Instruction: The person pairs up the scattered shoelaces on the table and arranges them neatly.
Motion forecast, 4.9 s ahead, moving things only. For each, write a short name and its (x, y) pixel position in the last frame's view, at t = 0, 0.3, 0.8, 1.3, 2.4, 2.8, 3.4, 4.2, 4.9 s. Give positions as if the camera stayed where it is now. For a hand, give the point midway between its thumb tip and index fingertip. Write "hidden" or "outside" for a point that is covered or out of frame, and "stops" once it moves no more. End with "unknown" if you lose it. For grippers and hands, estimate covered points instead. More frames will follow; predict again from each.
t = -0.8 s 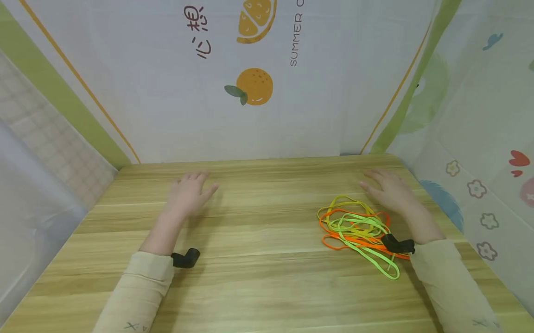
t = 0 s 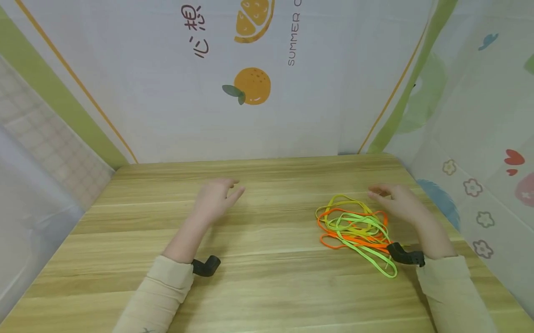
left hand: (238, 185) (252, 191) (271, 197) (289, 203) (306, 211) (311, 216) (317, 221) (310, 224) (312, 225)
right hand: (365, 191) (369, 194) (377, 196) (381, 200) (382, 208) (380, 211) stops

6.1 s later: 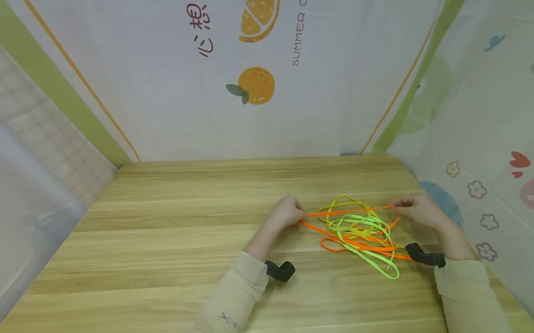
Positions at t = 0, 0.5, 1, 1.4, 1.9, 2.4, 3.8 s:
orange shoelace: (346, 212) (341, 208) (336, 206) (332, 205) (319, 202) (306, 200) (285, 190)
left hand: (302, 218) (290, 215) (279, 214) (267, 211) (244, 206) (218, 202) (183, 192)
right hand: (386, 209) (384, 206) (385, 204) (389, 204) (388, 201) (385, 196) (377, 184)

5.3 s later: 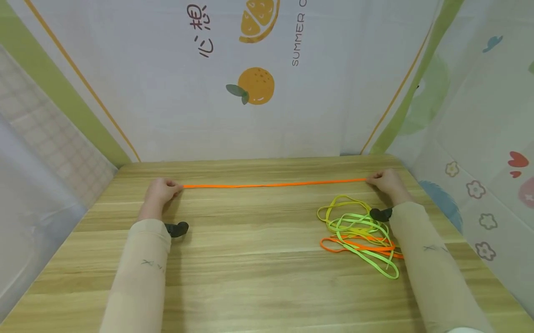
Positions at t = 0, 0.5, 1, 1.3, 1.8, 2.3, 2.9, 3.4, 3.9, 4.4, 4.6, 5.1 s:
left hand: (176, 189) (176, 189) (175, 186) (174, 185) (175, 184) (182, 183) (198, 181) (218, 184) (243, 193) (274, 206) (282, 212) (299, 230)
right hand: (366, 180) (364, 181) (363, 181) (364, 179) (368, 181) (372, 183) (373, 186) (372, 190) (364, 198) (352, 208) (347, 214) (334, 228)

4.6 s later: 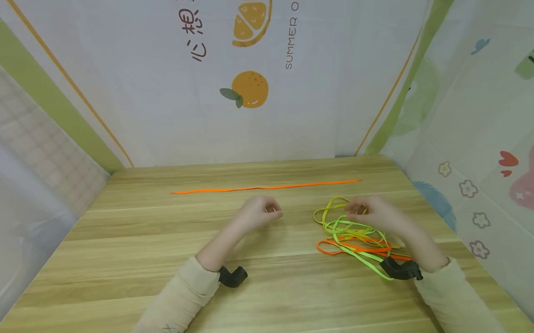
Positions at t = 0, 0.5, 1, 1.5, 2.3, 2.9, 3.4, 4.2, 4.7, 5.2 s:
orange shoelace: (350, 247) (350, 247) (350, 247) (350, 247) (325, 245) (323, 243) (321, 242) stops
left hand: (278, 215) (295, 233) (306, 242) (313, 245) (315, 248) (313, 247) (311, 246) (314, 245) (312, 245) (302, 241)
right hand: (342, 216) (330, 230) (325, 239) (324, 244) (322, 245) (323, 244) (323, 243) (322, 241) (325, 244) (333, 244)

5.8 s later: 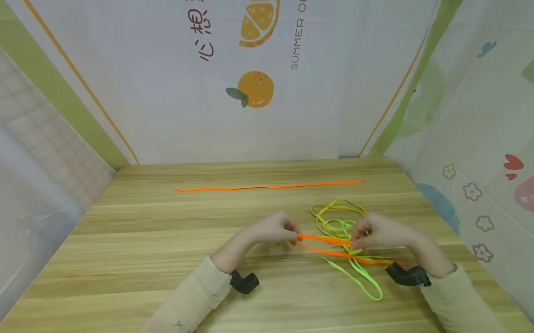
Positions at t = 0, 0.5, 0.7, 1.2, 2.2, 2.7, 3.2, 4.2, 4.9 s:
orange shoelace: (325, 240) (322, 236) (320, 234) (316, 235) (307, 228) (301, 225) (295, 223) (284, 214) (277, 202)
left hand: (294, 241) (279, 236) (274, 233) (262, 230) (233, 224) (220, 222) (204, 221) (183, 214) (172, 208)
right hand: (352, 249) (356, 249) (357, 247) (362, 250) (364, 243) (365, 238) (366, 231) (371, 214) (374, 198)

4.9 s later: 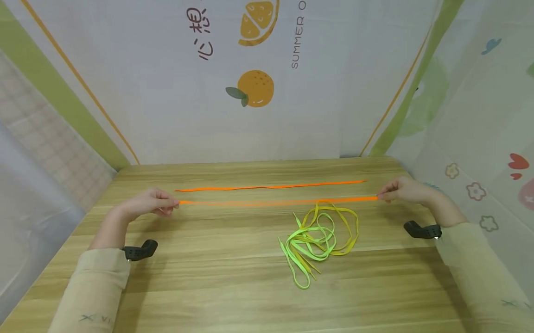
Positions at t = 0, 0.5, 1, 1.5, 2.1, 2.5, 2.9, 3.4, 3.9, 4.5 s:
orange shoelace: (278, 203) (278, 198) (275, 188) stops
left hand: (172, 208) (170, 201) (171, 196) (171, 189) stops
right hand: (375, 198) (375, 189) (372, 179) (368, 175) (366, 178) (364, 179) stops

